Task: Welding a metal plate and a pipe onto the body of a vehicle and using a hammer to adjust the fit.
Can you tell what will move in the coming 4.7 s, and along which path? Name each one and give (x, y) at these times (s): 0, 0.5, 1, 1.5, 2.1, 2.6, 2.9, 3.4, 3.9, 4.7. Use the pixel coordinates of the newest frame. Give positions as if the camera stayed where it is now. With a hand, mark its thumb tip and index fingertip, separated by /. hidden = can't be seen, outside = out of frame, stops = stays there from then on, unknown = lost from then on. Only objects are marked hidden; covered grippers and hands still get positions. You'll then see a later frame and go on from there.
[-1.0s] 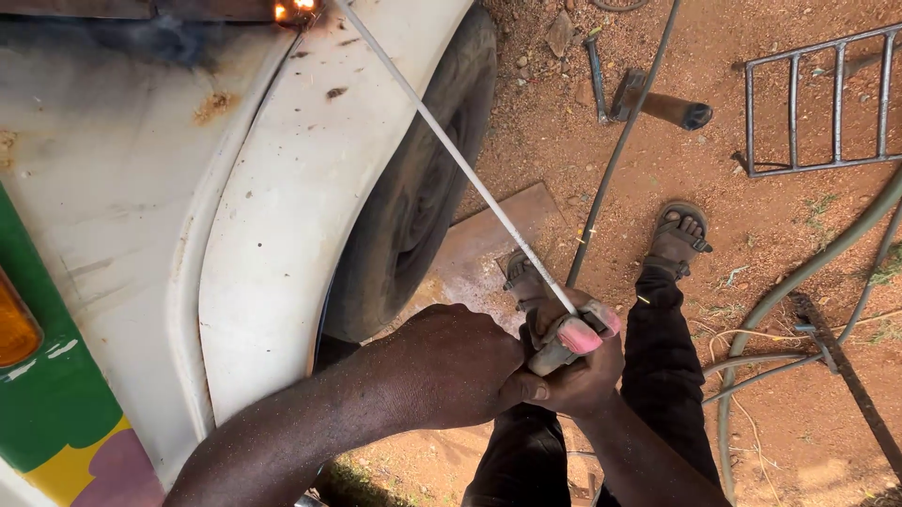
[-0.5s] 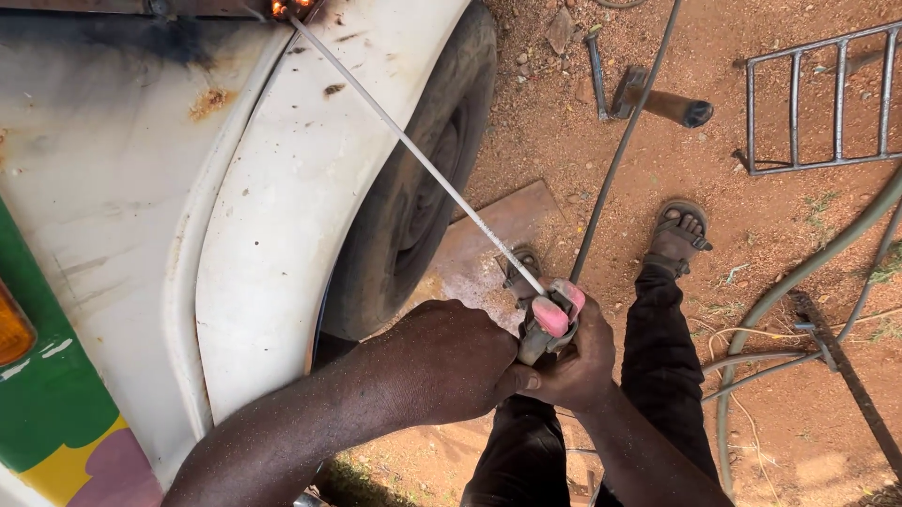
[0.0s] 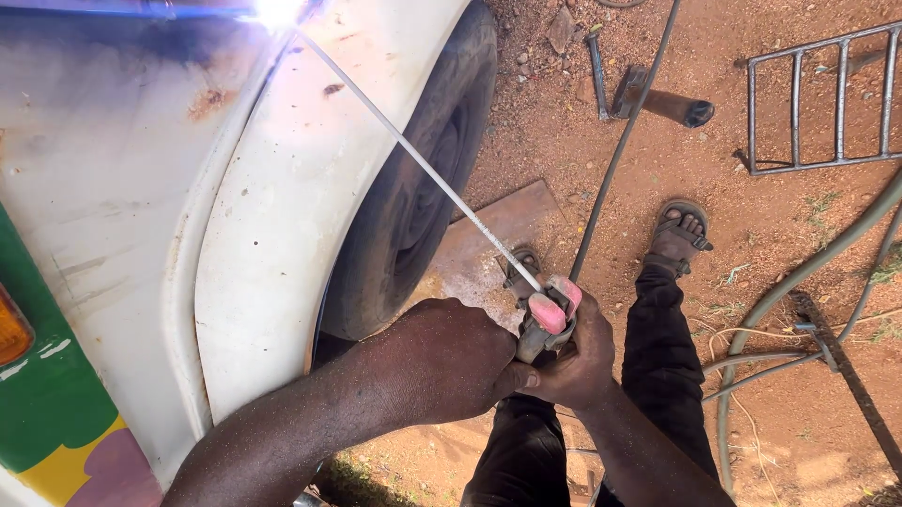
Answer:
pink-jawed electrode holder with welding rod: (547, 318) (561, 326) (548, 324) (543, 324) (610, 350) (468, 219) (373, 153) (295, 61) (303, 63) (297, 93)
left hand: (528, 389)/(474, 388) (531, 395)/(482, 388) (530, 395)/(478, 390) (526, 395)/(473, 393) (528, 447)/(510, 382) (511, 398)/(457, 208) (454, 269)/(345, 135) outside outside outside
right hand: (498, 378)/(556, 285) (500, 377)/(546, 292) (496, 381)/(553, 288) (497, 383)/(552, 290) (533, 375)/(595, 300) (424, 303)/(514, 114) (373, 208)/(383, 65) (327, 177)/outside (333, 167)/outside (331, 177)/(245, 37)

